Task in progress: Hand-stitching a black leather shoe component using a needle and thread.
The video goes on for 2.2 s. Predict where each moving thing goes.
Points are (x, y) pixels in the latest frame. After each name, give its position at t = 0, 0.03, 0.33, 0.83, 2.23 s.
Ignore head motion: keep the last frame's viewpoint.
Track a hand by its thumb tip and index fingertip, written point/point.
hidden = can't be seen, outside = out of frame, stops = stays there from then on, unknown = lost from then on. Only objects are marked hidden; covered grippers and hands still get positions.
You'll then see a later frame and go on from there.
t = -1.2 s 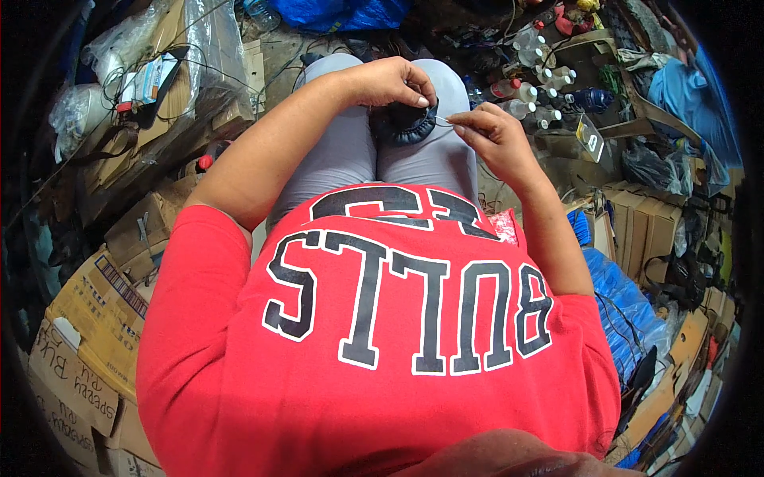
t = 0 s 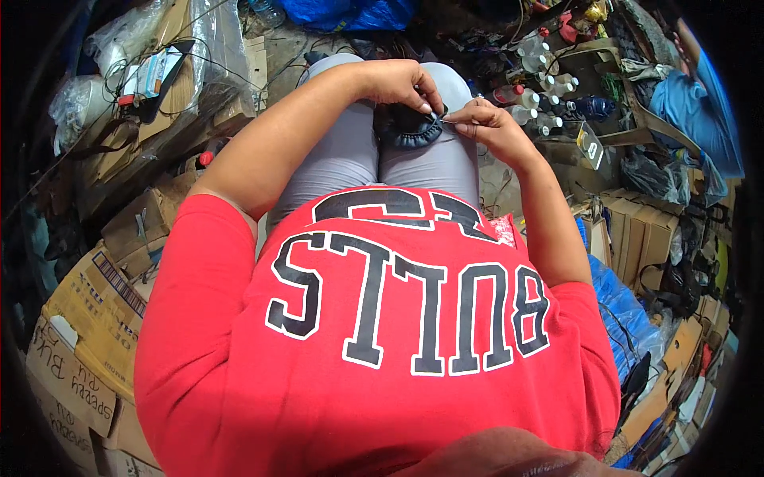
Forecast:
metal sewing needle with thread: (443, 118) (442, 117) (429, 114) (406, 116) (428, 117)
left hand: (429, 115)/(439, 113) (428, 114)/(438, 112) (423, 110)/(436, 106) (385, 112)/(398, 107) (399, 113)/(416, 110)
right hand: (456, 131)/(448, 120) (455, 130)/(447, 119) (443, 126)/(440, 116) (449, 144)/(438, 124) (460, 129)/(442, 118)

